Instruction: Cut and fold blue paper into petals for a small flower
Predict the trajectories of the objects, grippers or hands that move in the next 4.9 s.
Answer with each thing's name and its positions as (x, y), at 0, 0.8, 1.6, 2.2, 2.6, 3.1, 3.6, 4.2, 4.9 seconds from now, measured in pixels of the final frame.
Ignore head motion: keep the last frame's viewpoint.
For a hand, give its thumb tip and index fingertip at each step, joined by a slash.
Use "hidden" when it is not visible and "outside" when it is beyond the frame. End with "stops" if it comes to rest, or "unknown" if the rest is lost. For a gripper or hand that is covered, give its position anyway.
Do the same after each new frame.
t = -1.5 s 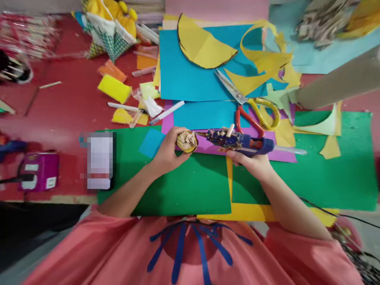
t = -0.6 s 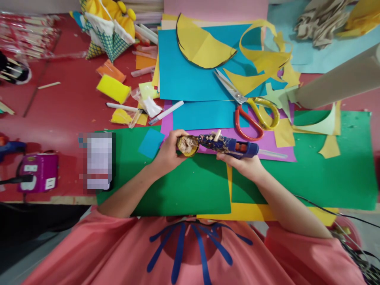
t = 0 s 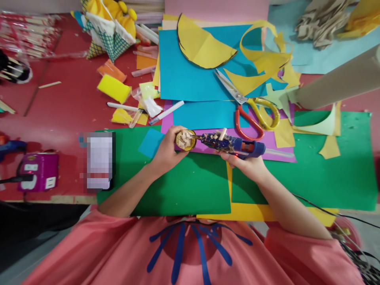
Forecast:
dark blue hot glue gun: (232, 145) (221, 148) (228, 147) (226, 149) (220, 148) (232, 143) (222, 145) (226, 141) (227, 142)
left hand: (188, 147)/(186, 131) (192, 147)/(186, 132) (192, 148)/(187, 131) (192, 148)/(186, 131) (191, 148)/(187, 132) (190, 147)/(186, 130) (192, 151)/(192, 135) (190, 148)/(188, 131) (189, 147)/(185, 130)
right hand: (219, 155)/(216, 151) (213, 158)/(212, 156) (217, 158)/(214, 155) (217, 160)/(215, 158) (213, 159)/(210, 156) (221, 154)/(217, 148) (212, 156)/(209, 153) (216, 150)/(215, 148) (216, 152)/(215, 152)

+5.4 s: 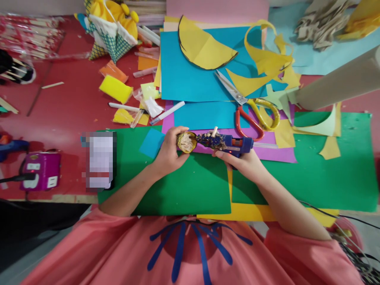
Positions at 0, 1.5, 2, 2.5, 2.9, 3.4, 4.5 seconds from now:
right hand: (216, 153)/(214, 151) (215, 155)/(212, 152) (219, 154)/(219, 153) (214, 158)/(213, 156) (220, 156)/(218, 152) (213, 160)/(213, 159) (219, 156)/(216, 150)

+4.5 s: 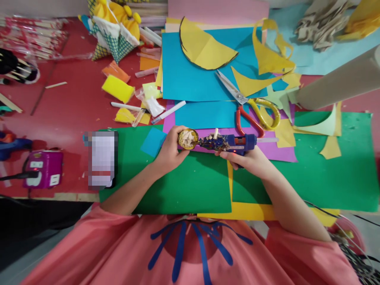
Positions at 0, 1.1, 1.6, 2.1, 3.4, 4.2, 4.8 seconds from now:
yellow checkered paper cone: (188, 139) (193, 144) (189, 136) (183, 133) (170, 122) stops
dark blue hot glue gun: (227, 143) (247, 147) (335, 141) (333, 154) stops
large blue paper sheet: (210, 74) (210, 74) (210, 74) (210, 74) (210, 74) (185, 54) (153, 46)
yellow paper semicircle: (204, 49) (204, 49) (204, 49) (204, 49) (204, 49) (210, 44) (204, 37)
left hand: (190, 146)/(188, 130) (194, 157)/(197, 141) (193, 146)/(189, 133) (187, 138)/(185, 126) (173, 98)/(172, 92) (150, 65)/(149, 76) (74, 61)/(85, 54)
right hand: (220, 154)/(216, 149) (234, 159)/(235, 151) (325, 142)/(329, 148) (344, 146)/(344, 149) (245, 123)/(245, 116) (225, 134)/(226, 108) (247, 55)/(236, 52)

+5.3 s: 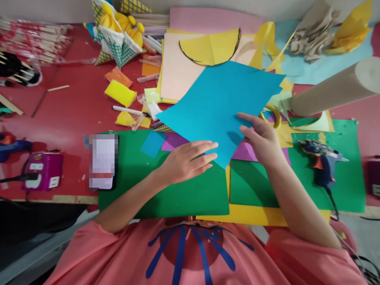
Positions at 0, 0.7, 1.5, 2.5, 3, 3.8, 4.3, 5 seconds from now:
yellow checkered paper cone: (164, 128) (157, 124) (147, 124) stops
large blue paper sheet: (218, 107) (223, 132) (218, 131) (208, 129) (209, 131) (204, 135) stops
left hand: (205, 161)/(211, 155) (158, 130)/(165, 111) (181, 126)/(185, 112) (199, 181)/(206, 157) (192, 187)/(199, 173) (183, 161)/(187, 152) (204, 178)/(206, 157) (196, 173)/(199, 153)

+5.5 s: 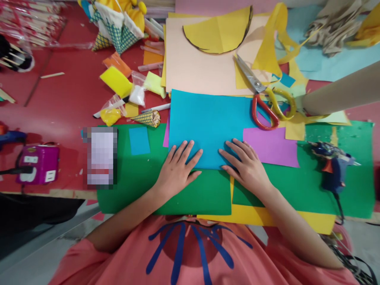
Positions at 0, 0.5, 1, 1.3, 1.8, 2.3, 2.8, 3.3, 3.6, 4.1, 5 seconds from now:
large blue paper sheet: (207, 131) (207, 131) (206, 130) (206, 130) (207, 131) (207, 131) (207, 131) (207, 132) (206, 132) (207, 133) (233, 139)
right hand: (223, 167)/(220, 151) (223, 168)/(219, 154) (219, 179)/(214, 163) (217, 178)/(213, 163) (217, 178)/(213, 163) (207, 181)/(200, 169) (221, 180)/(219, 169) (235, 182)/(232, 171) (242, 183)/(238, 172) (242, 185)/(239, 173) (252, 153)/(247, 149)

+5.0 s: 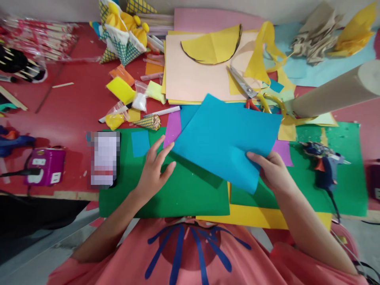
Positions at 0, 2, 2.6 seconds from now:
large blue paper sheet: (229, 140) (204, 98) (192, 94)
red and yellow handled scissors: (254, 97) hidden (256, 107)
left hand: (175, 162)/(176, 144) (173, 117)/(175, 114) (180, 124)/(177, 115)
right hand: (246, 152)/(242, 149) (273, 120)/(267, 117) (259, 120)/(260, 96)

